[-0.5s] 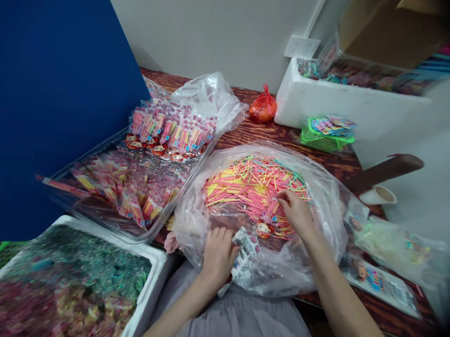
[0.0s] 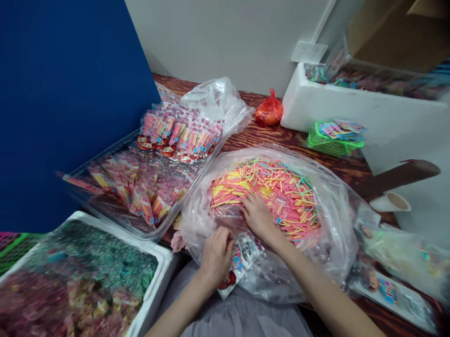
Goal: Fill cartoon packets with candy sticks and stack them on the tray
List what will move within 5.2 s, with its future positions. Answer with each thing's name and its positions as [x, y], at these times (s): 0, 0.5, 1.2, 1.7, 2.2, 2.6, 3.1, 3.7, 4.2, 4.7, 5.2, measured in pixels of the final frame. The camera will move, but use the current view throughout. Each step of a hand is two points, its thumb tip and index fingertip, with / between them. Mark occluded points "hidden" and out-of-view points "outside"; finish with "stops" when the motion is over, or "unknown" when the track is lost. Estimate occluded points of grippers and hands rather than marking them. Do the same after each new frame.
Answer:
clear cartoon packet: hidden hidden hidden [231, 256] [218, 212] [225, 202] [228, 225] [214, 220] [215, 221] [221, 226] [224, 228]
bunch of candy sticks: hidden hidden hidden hidden [234, 185] [236, 192] [238, 200] [241, 211] [242, 212] [253, 193] [243, 195]
left hand: [230, 239]/[234, 242] [234, 241]/[237, 243] [234, 238]/[237, 242] [232, 235]/[236, 240] [217, 206]/[223, 208] [230, 192]/[235, 195] [235, 214]/[239, 216] [214, 209]/[215, 209] [215, 210]/[218, 208] [222, 215]/[227, 215] [226, 217]/[229, 216]
right hand: [243, 206]/[240, 207] [224, 198]/[223, 196] [228, 186]/[227, 188] [235, 183]/[232, 186] [227, 192]/[231, 198] [225, 198]/[222, 198] [232, 212]/[229, 215] [237, 211]/[232, 213] [236, 213]/[231, 214] [249, 194]/[246, 194] [243, 189]/[240, 191]

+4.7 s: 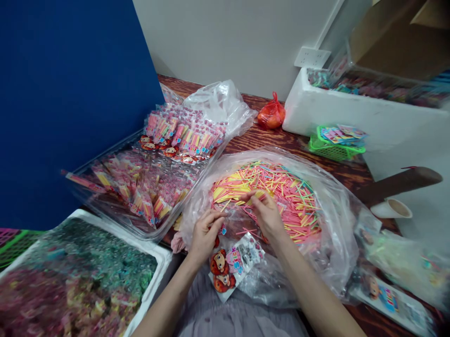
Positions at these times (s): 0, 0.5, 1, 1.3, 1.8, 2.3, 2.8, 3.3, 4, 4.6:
clear cartoon packet: [222, 228] [224, 231] [222, 229] [229, 221] [278, 222] [282, 224] stops
bunch of candy sticks: [254, 196] [244, 198] [230, 214] [232, 209] [282, 214] hidden hidden hidden hidden hidden
left hand: [223, 218]/[228, 217] [226, 220]/[230, 219] [226, 217]/[228, 214] [232, 211]/[229, 210] [247, 252]/[240, 244] [242, 257]/[242, 243] [242, 255]/[240, 244] [242, 253]/[241, 243] [241, 251]/[241, 243] [243, 250]/[243, 238]
right hand: [251, 197]/[247, 197] [244, 192]/[241, 194] [236, 209]/[235, 195] [239, 206]/[234, 205] [292, 203]/[288, 203] [246, 224]/[245, 225] [256, 204]/[255, 205] [249, 195]/[247, 191] [245, 202]/[242, 201] [243, 188]/[246, 191]

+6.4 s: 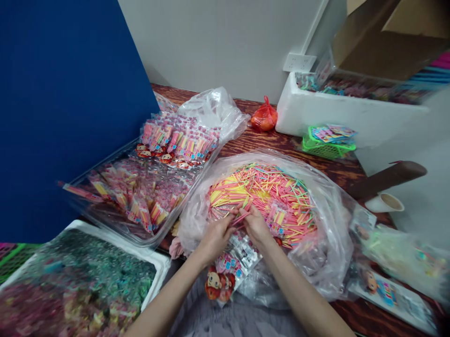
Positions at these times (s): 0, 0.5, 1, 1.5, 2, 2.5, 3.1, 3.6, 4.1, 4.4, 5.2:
clear cartoon packet: hidden hidden hidden [224, 262] [218, 251] [216, 248] [221, 253] [224, 253] [225, 246] [226, 243] [274, 224]
bunch of candy sticks: [243, 213] [244, 211] [247, 213] [248, 215] [244, 220] [242, 224] [254, 213] [245, 212] [233, 219] [229, 231] [277, 218]
left hand: [235, 228]/[240, 221] [234, 247]/[236, 233] [226, 252]/[223, 238] [225, 249]/[224, 257] [217, 233]/[215, 245] [213, 232]/[215, 237] [221, 233]/[222, 237] [222, 233]/[227, 233] [222, 228]/[226, 225] [223, 226]/[227, 222] [234, 251]/[233, 237]
right hand: [239, 208]/[238, 207] [239, 212]/[237, 211] [241, 213]/[238, 214] [241, 215]/[236, 215] [239, 219]/[232, 218] [237, 222]/[231, 222] [247, 213]/[245, 212] [245, 202]/[244, 203] [239, 215]/[235, 205] [236, 221]/[232, 215] [287, 207]/[282, 202]

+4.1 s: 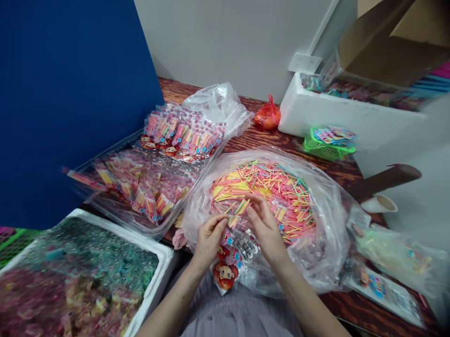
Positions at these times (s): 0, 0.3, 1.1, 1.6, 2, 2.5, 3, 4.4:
clear cartoon packet: [229, 238] [230, 234] [275, 219] stops
bunch of candy sticks: [239, 212] [235, 223] [278, 213] hidden hidden hidden hidden hidden
left hand: [226, 220]/[230, 218] [228, 218]/[231, 215] [236, 244]/[235, 230] [233, 244]/[233, 226] [232, 244]/[233, 229] stops
right hand: [245, 207]/[241, 198] [243, 213]/[238, 207] [288, 203]/[283, 198] [245, 214]/[244, 204] [244, 199]/[242, 197] [227, 205]/[222, 197] [219, 195]/[218, 196] [248, 193]/[246, 194]

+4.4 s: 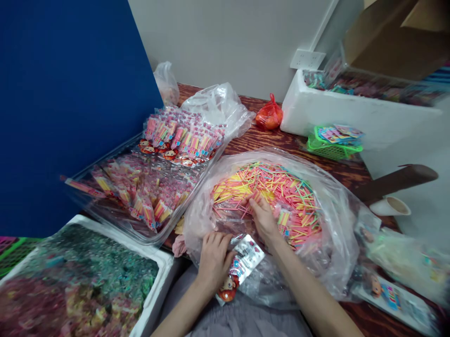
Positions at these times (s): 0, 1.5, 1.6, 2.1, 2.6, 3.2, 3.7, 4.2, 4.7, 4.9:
bunch of candy sticks: [253, 197] [252, 226] [251, 227] [252, 226] [253, 227] [253, 227] [253, 227] [265, 216] [252, 221] [247, 225]
left hand: [235, 250]/[235, 237] [223, 245]/[232, 225] [223, 245]/[230, 222] [223, 238]/[225, 240] [224, 234]/[222, 239] [230, 235]/[229, 239] [223, 231]/[221, 233] [231, 234]/[232, 236] [232, 236]/[234, 234] [235, 235]/[237, 233]
right hand: [250, 198]/[248, 199] [245, 226]/[240, 227] [244, 226]/[240, 227] [246, 226]/[241, 226] [246, 225]/[241, 226] [246, 226]/[242, 226] [246, 226]/[242, 226] [259, 215]/[255, 213] [249, 213]/[244, 217] [242, 226]/[238, 228]

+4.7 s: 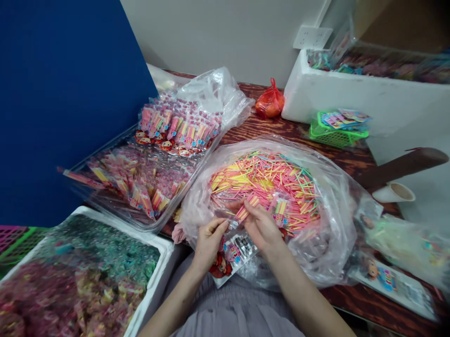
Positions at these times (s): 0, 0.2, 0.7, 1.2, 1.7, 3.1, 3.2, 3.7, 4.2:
clear cartoon packet: [224, 243] [225, 243] [232, 236] [239, 227] [239, 227] [276, 219] stops
bunch of candy sticks: [247, 208] [241, 211] [245, 210] [247, 215] [245, 217] [276, 209] hidden hidden hidden
left hand: [228, 223]/[231, 222] [231, 222]/[234, 220] [239, 219]/[241, 217] [243, 210]/[247, 206] [241, 210]/[246, 205] [235, 230]/[236, 233] [234, 225]/[238, 225] stops
right hand: [244, 201]/[240, 204] [236, 212]/[233, 215] [246, 208]/[240, 207] [255, 196]/[245, 192] [255, 202]/[246, 199] [276, 203]/[271, 198] [262, 202]/[256, 200] [215, 184]/[215, 182] [223, 183]/[223, 185]

